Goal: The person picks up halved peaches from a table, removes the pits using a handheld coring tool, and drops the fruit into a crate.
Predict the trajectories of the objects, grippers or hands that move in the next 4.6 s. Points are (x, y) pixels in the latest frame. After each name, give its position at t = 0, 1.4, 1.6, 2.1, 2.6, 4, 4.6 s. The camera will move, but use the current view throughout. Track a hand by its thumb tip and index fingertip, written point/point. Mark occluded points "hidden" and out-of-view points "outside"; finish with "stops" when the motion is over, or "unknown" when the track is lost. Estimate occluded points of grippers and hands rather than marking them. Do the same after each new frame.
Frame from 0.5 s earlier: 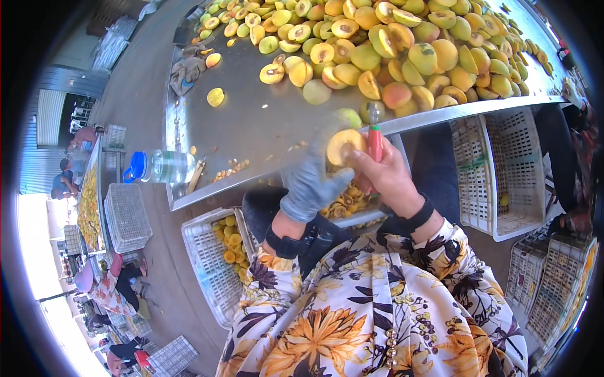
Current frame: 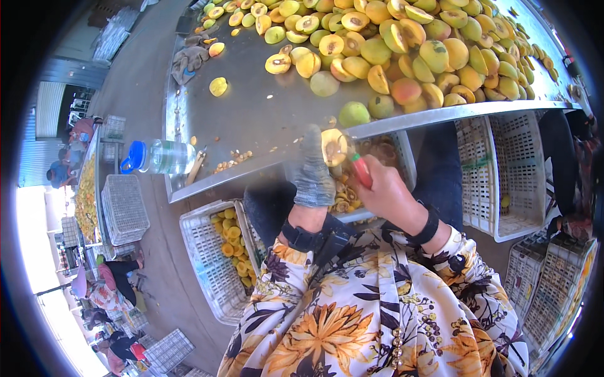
red-handled coring tool: (360, 166) (348, 189) (348, 196) (342, 194) (357, 190) (416, 141) (383, 162)
yellow peach half: (333, 147) (338, 168) (334, 176) (337, 171) (279, 169) hidden hidden
left hand: (306, 127)/(328, 126) (327, 137)/(338, 142) (330, 140)/(344, 152) (326, 135)/(346, 151) (296, 159)/(284, 154) (234, 156)/(259, 145) (322, 46)/(311, 43)
right hand: (355, 177)/(361, 167) (350, 214)/(348, 210) (353, 203)/(351, 195) (341, 222)/(335, 216) (352, 219)/(341, 215) (398, 157)/(414, 128) (393, 176)/(397, 163)

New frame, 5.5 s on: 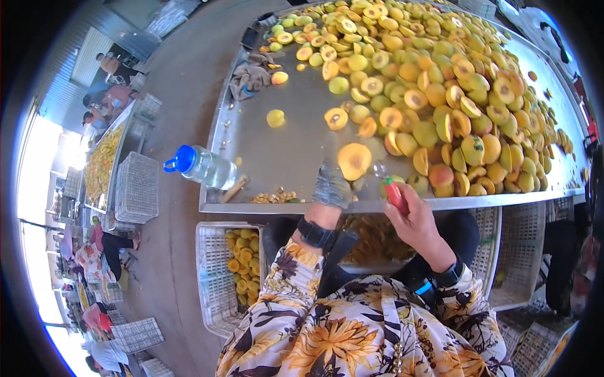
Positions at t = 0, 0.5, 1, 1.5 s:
red-handled coring tool: (393, 191) (408, 198) (393, 201) (380, 223)
yellow peach half: (354, 160) (376, 211) (366, 192) (370, 202)
left hand: (332, 135)/(356, 141) (358, 159)/(386, 173) (343, 173)/(360, 176) (358, 176)/(368, 177)
right hand: (388, 203)/(395, 184) (394, 212)/(407, 193) (379, 207)/(389, 200) (385, 235)/(391, 227)

